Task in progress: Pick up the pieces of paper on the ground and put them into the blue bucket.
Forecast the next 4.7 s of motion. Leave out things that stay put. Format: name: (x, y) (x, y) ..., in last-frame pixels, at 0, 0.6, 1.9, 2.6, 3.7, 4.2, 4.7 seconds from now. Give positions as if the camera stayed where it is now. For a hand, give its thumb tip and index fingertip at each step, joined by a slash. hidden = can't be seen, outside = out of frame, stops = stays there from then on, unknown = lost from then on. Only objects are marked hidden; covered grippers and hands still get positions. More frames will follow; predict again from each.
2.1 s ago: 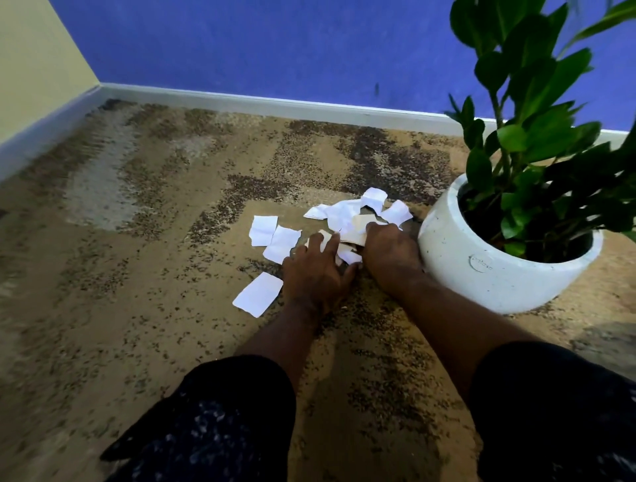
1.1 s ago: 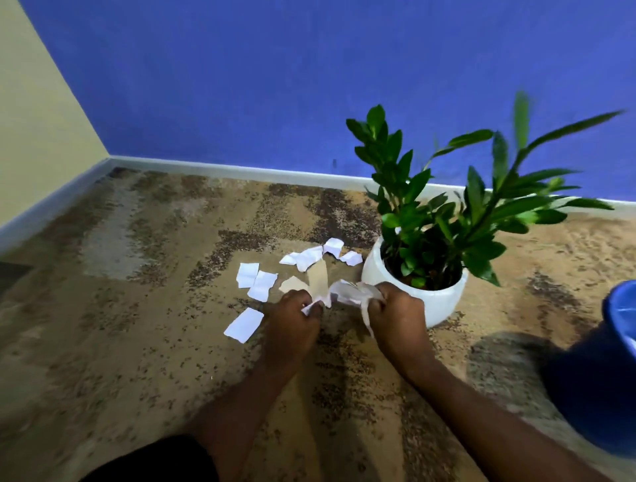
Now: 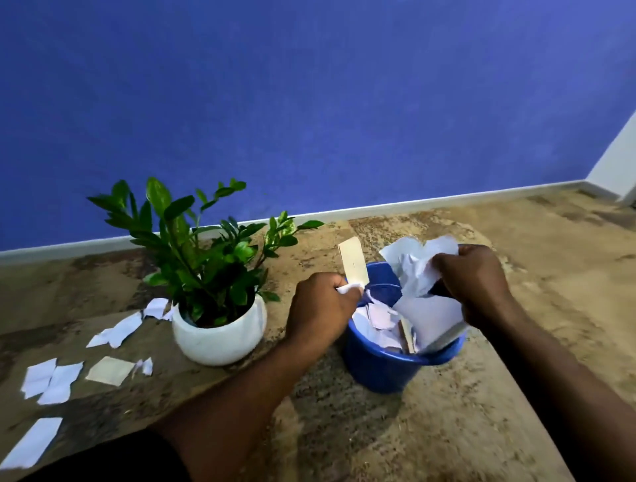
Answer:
bunch of white paper scraps: (417, 262) (435, 256) hidden hidden hidden hidden hidden
beige paper strip with white scrap: (353, 264) (363, 264) (396, 276) hidden hidden hidden hidden
bunch of white paper squares: (52, 381) (52, 381) (52, 381) (52, 381) (68, 376) (77, 376) (72, 373)
beige paper square: (110, 371) (110, 371) (110, 371) (110, 371) (118, 362) (122, 365) (126, 368)
left hand: (359, 284)/(343, 304) (368, 280)/(353, 298) (406, 286)/(389, 266) (154, 405)/(147, 382) (50, 361)/(63, 344) (71, 349)/(37, 349) (71, 357)/(77, 365)
right hand: (437, 268)/(433, 270) (453, 254)/(439, 250) (427, 261)/(420, 251) (176, 420)/(172, 390) (133, 385)/(134, 367) unknown

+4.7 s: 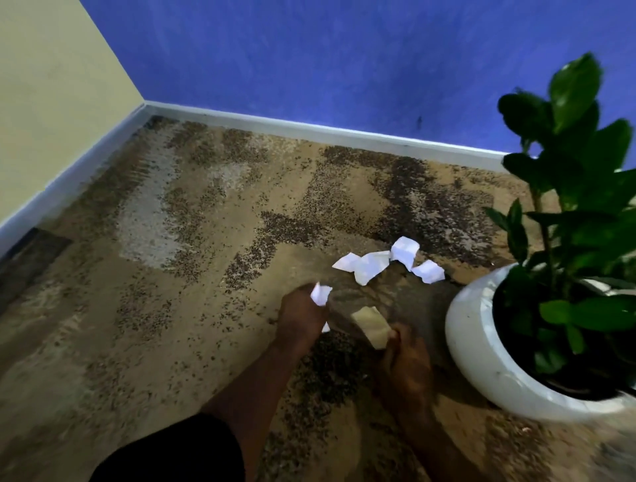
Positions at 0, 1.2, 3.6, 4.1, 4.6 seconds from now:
torn white paper piece: (371, 266) (371, 266) hidden (357, 363) outside
crumpled white paper scraps: (414, 259) (414, 259) hidden (439, 408) outside

